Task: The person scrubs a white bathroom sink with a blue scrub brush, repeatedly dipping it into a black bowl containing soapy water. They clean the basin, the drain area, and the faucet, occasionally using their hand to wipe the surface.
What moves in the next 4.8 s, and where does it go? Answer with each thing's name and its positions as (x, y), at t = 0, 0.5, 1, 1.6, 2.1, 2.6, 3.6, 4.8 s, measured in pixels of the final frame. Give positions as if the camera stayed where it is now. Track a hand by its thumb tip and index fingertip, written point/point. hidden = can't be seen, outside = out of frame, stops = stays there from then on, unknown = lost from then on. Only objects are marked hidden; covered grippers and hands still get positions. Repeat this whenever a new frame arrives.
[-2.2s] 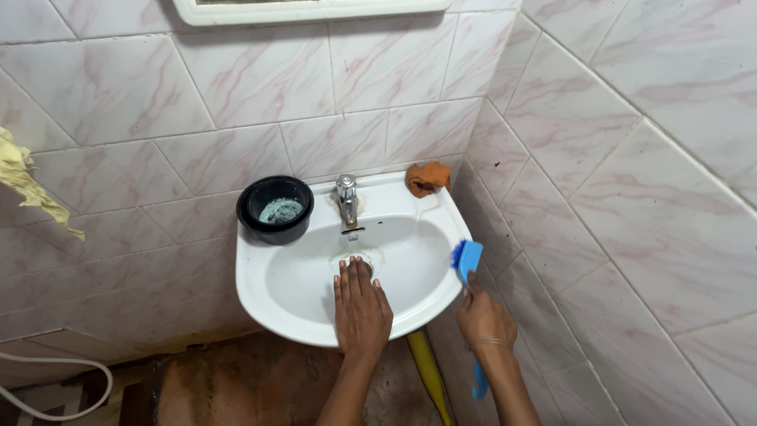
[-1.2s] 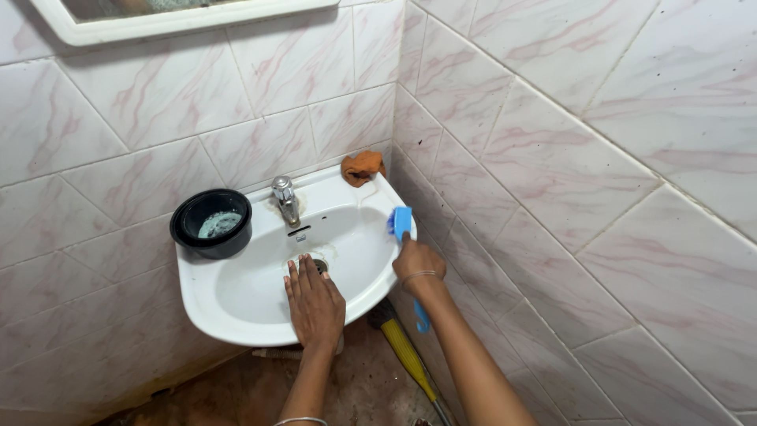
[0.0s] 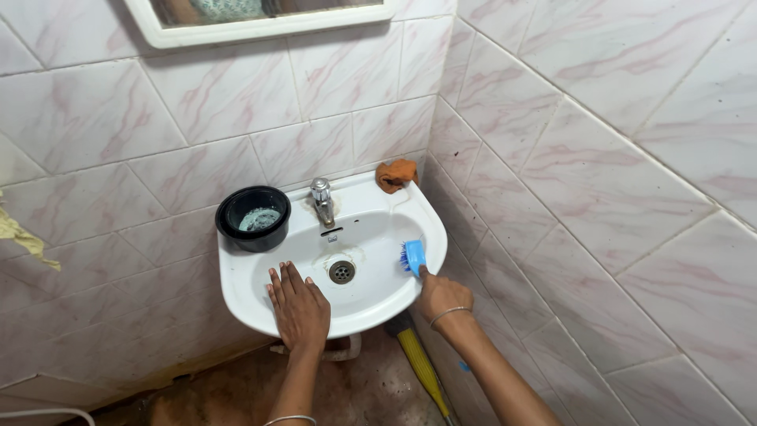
blue scrub brush: (414, 258) (399, 270) (345, 298) (356, 278) (356, 280) (367, 265) (372, 248) (339, 268)
right hand: (422, 291)/(424, 265) (419, 295)/(413, 287) (363, 298)/(377, 305) (368, 290)/(372, 289) (363, 291)/(374, 283) (383, 270)/(386, 268) (390, 267)/(386, 259) (356, 279)/(356, 280)

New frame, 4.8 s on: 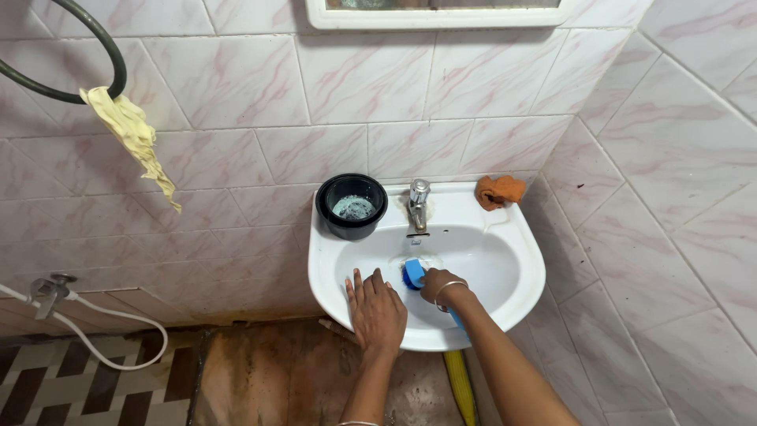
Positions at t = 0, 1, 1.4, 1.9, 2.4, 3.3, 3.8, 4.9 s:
blue scrub brush: (414, 275) (459, 296) (413, 277) (471, 266) (422, 280) (423, 279) (413, 272) (422, 297)
right hand: (430, 291)/(427, 291) (471, 307)/(477, 309) (421, 291)/(422, 290) (483, 284)/(483, 277) (435, 297)/(433, 290) (434, 302)/(433, 298) (423, 296)/(422, 293) (440, 319)/(439, 315)

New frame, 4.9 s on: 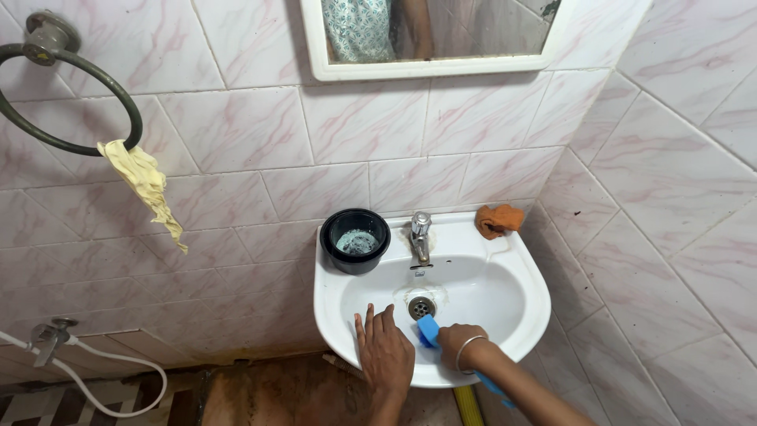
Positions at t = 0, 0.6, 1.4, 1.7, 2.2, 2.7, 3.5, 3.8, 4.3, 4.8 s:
blue scrub brush: (429, 330) (468, 303) (424, 338) (465, 332) (387, 346) (382, 331) (374, 311) (447, 309) (431, 316) (378, 304)
left hand: (394, 331)/(388, 306) (389, 326)/(386, 306) (394, 324)/(389, 304) (387, 327)/(381, 300) (355, 315)/(318, 295) (342, 306)/(316, 288) (341, 307)/(316, 282) (340, 310)/(316, 282) stops
right hand: (449, 353)/(447, 348) (471, 332)/(471, 328) (439, 358)/(443, 352) (476, 344)/(481, 341) (410, 364)/(391, 353) (410, 347)/(392, 340) (396, 324)/(384, 319) (467, 321)/(459, 318) (454, 332)/(437, 326) (399, 322)/(387, 314)

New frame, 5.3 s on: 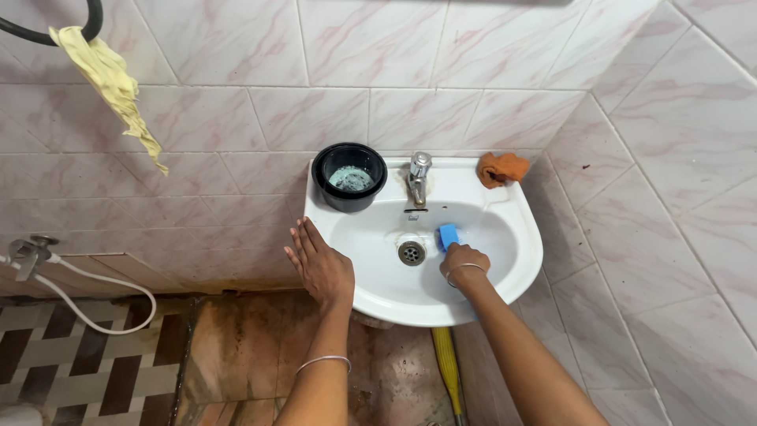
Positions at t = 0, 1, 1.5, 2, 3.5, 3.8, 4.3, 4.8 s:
blue scrub brush: (448, 238) (385, 244) (375, 242) (413, 243) (374, 268) (457, 247) (441, 271) (402, 244)
left hand: (325, 250)/(302, 221) (325, 252)/(304, 224) (324, 252)/(301, 222) (325, 251)/(303, 221) (348, 247)/(334, 214) (347, 247)/(333, 219) (343, 245)/(328, 217) (343, 246)/(325, 219)
right hand: (452, 262)/(454, 257) (401, 268)/(398, 259) (385, 269)/(387, 259) (414, 265)/(414, 262) (399, 289)/(384, 280) (462, 276)/(462, 271) (457, 292)/(451, 286) (421, 266)/(413, 260)

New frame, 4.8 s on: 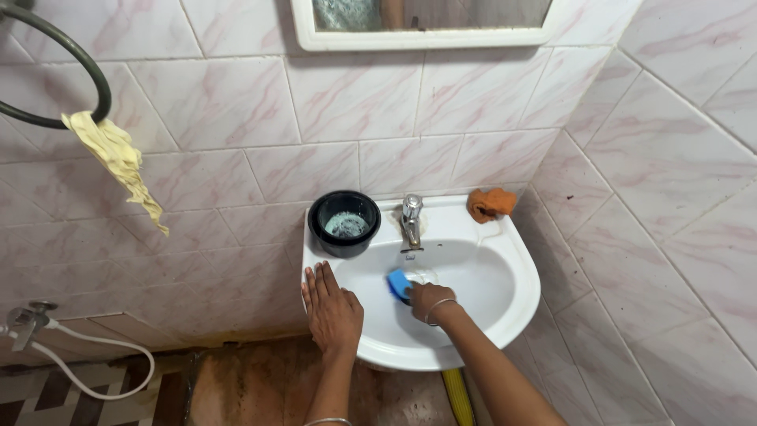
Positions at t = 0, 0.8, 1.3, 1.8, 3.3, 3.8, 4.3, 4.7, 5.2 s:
blue scrub brush: (400, 284) (429, 293) (424, 281) (400, 291) (419, 301) (369, 303) (356, 296) (400, 327) (409, 325)
right hand: (420, 305)/(412, 299) (446, 312)/(445, 310) (439, 301)/(438, 297) (415, 314)/(410, 306) (434, 317)/(434, 314) (392, 322)/(376, 311) (379, 319)/(363, 304) (432, 341)/(410, 332) (439, 343)/(419, 331)

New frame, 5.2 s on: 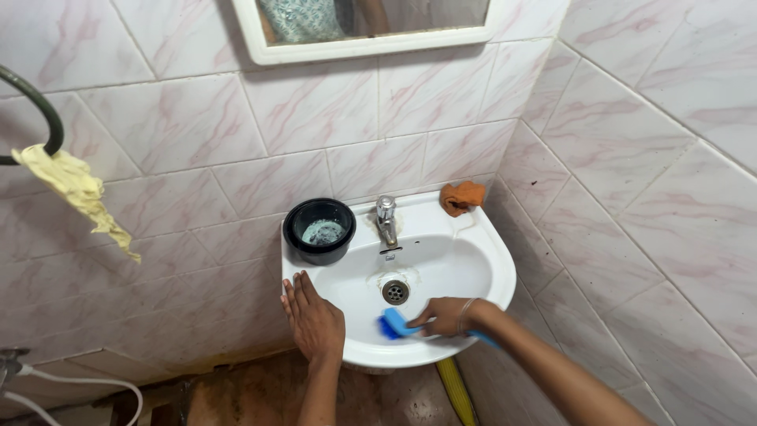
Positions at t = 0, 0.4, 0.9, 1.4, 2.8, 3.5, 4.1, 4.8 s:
blue scrub brush: (395, 323) (350, 312) (412, 321) (427, 319) (448, 299) (449, 292) (446, 275) (414, 275)
left hand: (318, 300)/(300, 275) (317, 302)/(300, 275) (319, 299)/(301, 273) (388, 301)/(374, 270) (393, 306)/(390, 274) (392, 306)/(387, 274) stops
right hand: (425, 337)/(406, 327) (371, 332)/(356, 320) (437, 331)/(424, 322) (451, 325)/(445, 324) (460, 318)/(462, 313) (453, 303)/(463, 300) (460, 289)/(461, 284) (432, 293)/(431, 287)

